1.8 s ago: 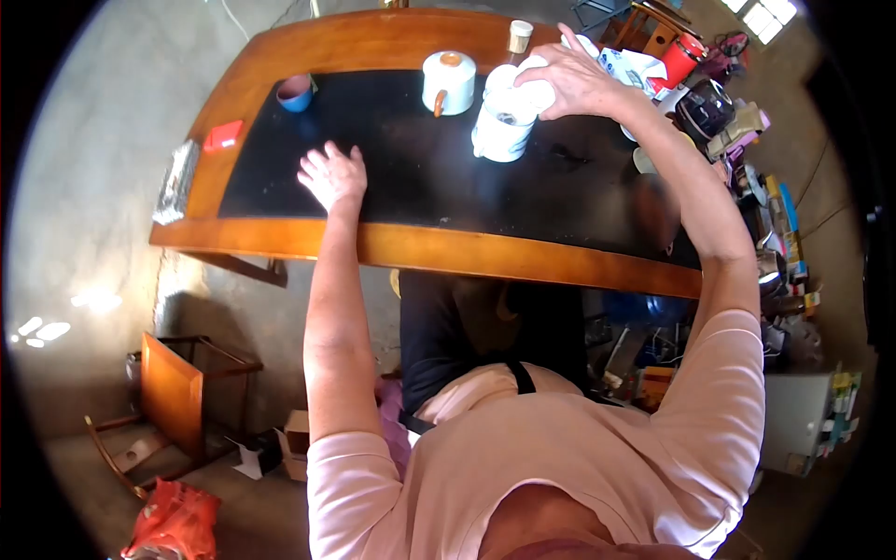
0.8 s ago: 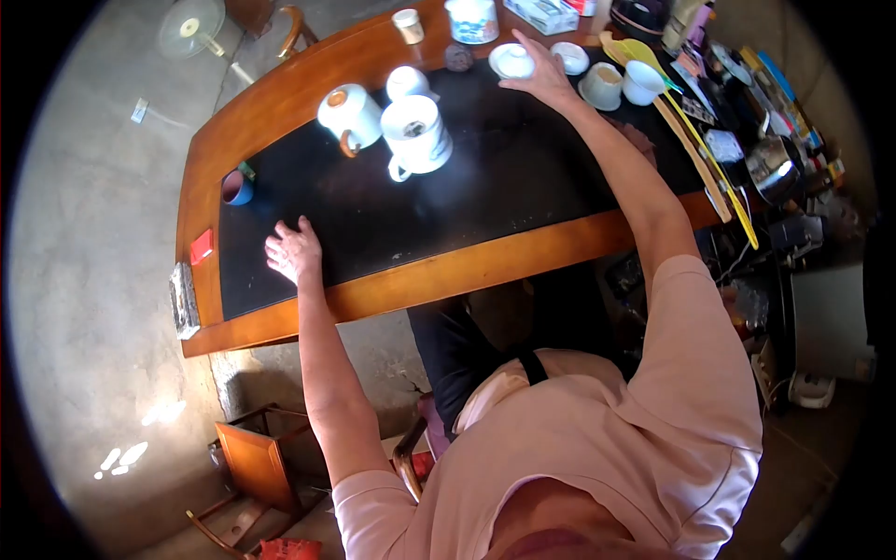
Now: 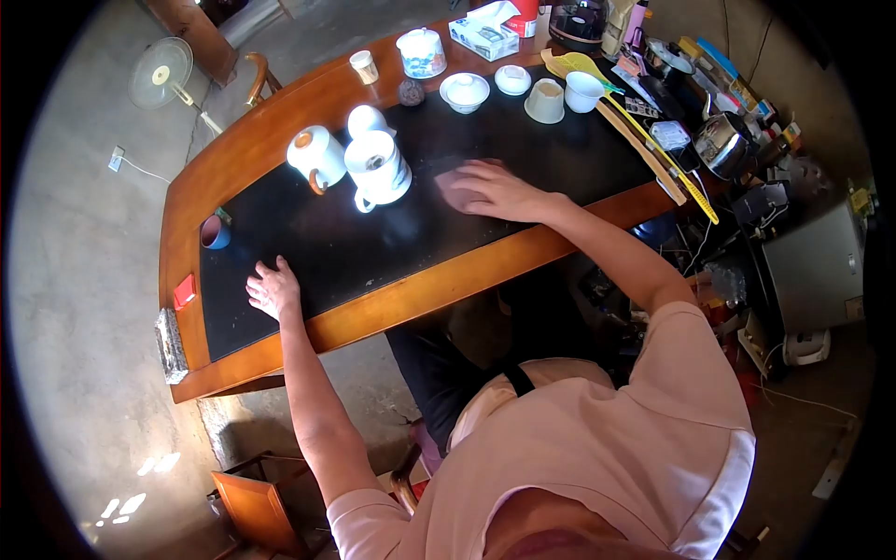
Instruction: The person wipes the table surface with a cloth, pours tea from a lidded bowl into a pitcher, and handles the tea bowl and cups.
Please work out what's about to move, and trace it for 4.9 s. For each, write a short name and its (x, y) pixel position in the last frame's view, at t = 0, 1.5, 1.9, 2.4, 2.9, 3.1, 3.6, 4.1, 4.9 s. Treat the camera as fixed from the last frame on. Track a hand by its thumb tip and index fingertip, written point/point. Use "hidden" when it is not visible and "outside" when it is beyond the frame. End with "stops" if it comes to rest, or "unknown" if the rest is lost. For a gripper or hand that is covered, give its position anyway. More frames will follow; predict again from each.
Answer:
brown cloth: (465, 185) (451, 141) (393, 178) (533, 138) (381, 190) (408, 157) (409, 180) (463, 156) (550, 141)
white and blue patterned mug: (378, 172) (373, 175) (311, 194) (341, 210) (306, 233) (294, 252) (298, 262) (310, 261) (367, 192)
white tea strainer: (371, 153) (356, 156) (288, 179) (321, 195) (282, 223) (272, 244) (276, 254) (292, 254) (355, 178)
left hand: (279, 257)/(257, 263) (337, 190)/(347, 209) (269, 222)/(283, 248) (305, 234)/(319, 259) (271, 267)/(286, 291) (262, 287)/(278, 311) (267, 297)/(284, 318) (280, 296)/(294, 314) (337, 212)/(347, 235)
right hand: (470, 205)/(458, 181) (428, 163)/(414, 145) (371, 221)/(352, 203) (497, 147)/(494, 128) (359, 230)/(351, 220) (379, 193)/(370, 184) (373, 206)/(371, 198) (443, 167)/(444, 153) (502, 144)/(500, 134)

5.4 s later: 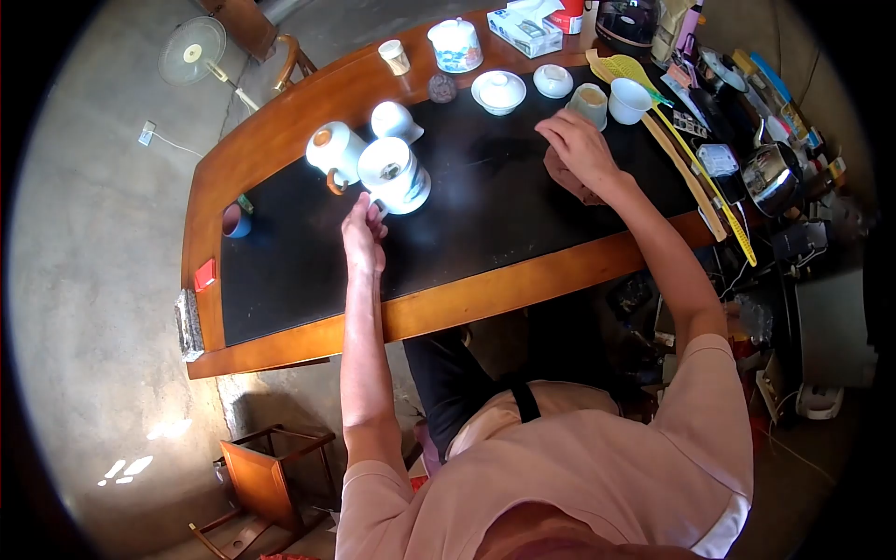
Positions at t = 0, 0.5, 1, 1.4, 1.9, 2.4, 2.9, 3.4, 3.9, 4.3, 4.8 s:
white tea bowl lid: (498, 88) (495, 89) (502, 64) (504, 130) (556, 156) (538, 158) (499, 194) (439, 155) (379, 160) stops
left hand: (364, 192)/(367, 214) (342, 211)/(350, 210) (297, 289)/(302, 284) (339, 279)/(340, 275) stops
right hand: (544, 131)/(544, 127) (495, 88)/(502, 73) (508, 52)/(509, 58) (517, 111)/(508, 114) (572, 152)/(562, 149) (553, 162)/(546, 156) (500, 190)/(499, 176) (444, 158)/(438, 136) (371, 162)/(370, 143) (372, 161)/(368, 142) (508, 70)/(513, 69)

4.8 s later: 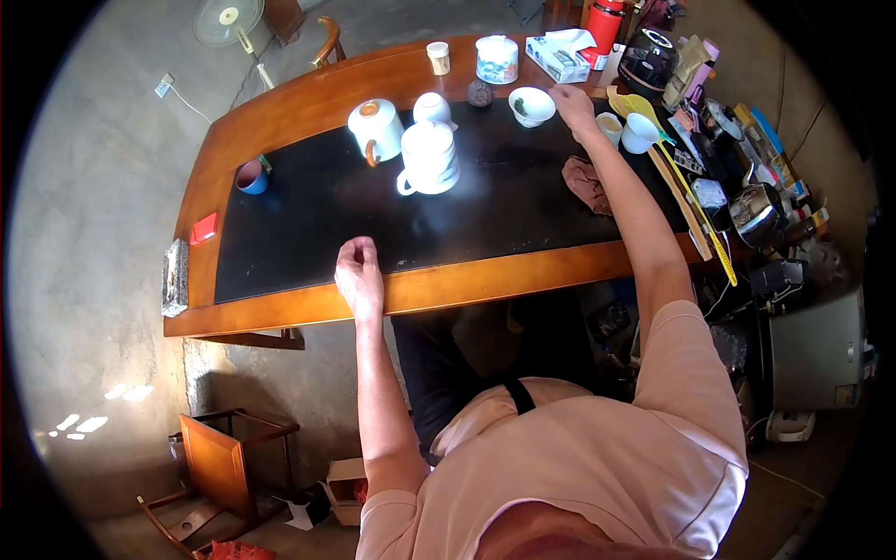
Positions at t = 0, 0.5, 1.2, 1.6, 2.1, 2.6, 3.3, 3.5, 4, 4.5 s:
white porcelain tea bowl: (532, 106) (532, 110) (509, 338) (546, 190) (546, 187) (546, 187) (540, 306) (514, 369) (471, 281) (477, 264)
brown cloth: (585, 183) (585, 183) (585, 183) (585, 183) (585, 183) (593, 192) (571, 324) (537, 367) hidden hidden
left hand: (365, 239)/(365, 242) (367, 239)/(366, 242) (436, 339)/(433, 324) (461, 348)/(464, 342) (420, 314)/(424, 314) (370, 254)/(369, 253) (355, 263)/(357, 262) (352, 331)/(357, 329) (376, 394)/(378, 395) (377, 385)/(376, 385)
right hand: (545, 88)/(548, 89) (546, 112)/(546, 106) (535, 325)/(525, 306) (568, 194)/(563, 182) (581, 186)/(577, 171) (568, 166)/(564, 156) (552, 285)/(543, 265) (524, 350)/(521, 335) (482, 264)/(483, 263) (481, 254)/(485, 255)

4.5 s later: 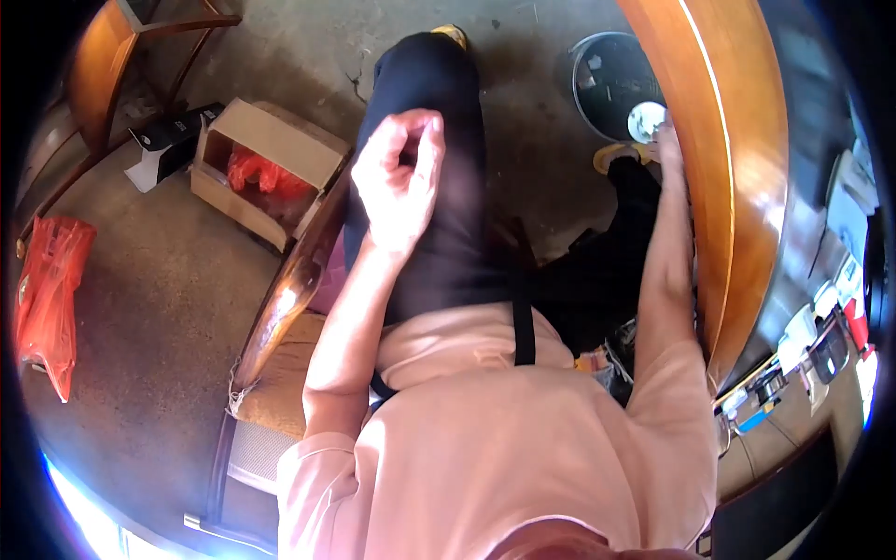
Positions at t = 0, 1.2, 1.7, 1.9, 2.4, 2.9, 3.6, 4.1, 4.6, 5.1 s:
white porcelain tea bowl: (647, 122) (785, 402) (827, 320) (827, 345) (827, 345) (827, 345) (827, 345) (832, 333) (841, 318) (843, 336)
brown cloth: hidden (760, 417) (802, 332) (781, 355) (763, 354) stops
left hand: (435, 124)/(432, 122) (457, 126)/(451, 134) (448, 116)/(445, 118) (454, 131)/(456, 131) (860, 233)/(863, 214) (839, 179)/(830, 162) (834, 176)/(828, 160) unknown
right hand: (660, 123)/(656, 125) (782, 395)/(796, 369) (822, 317)/(817, 312) (810, 349)/(805, 337) unknown

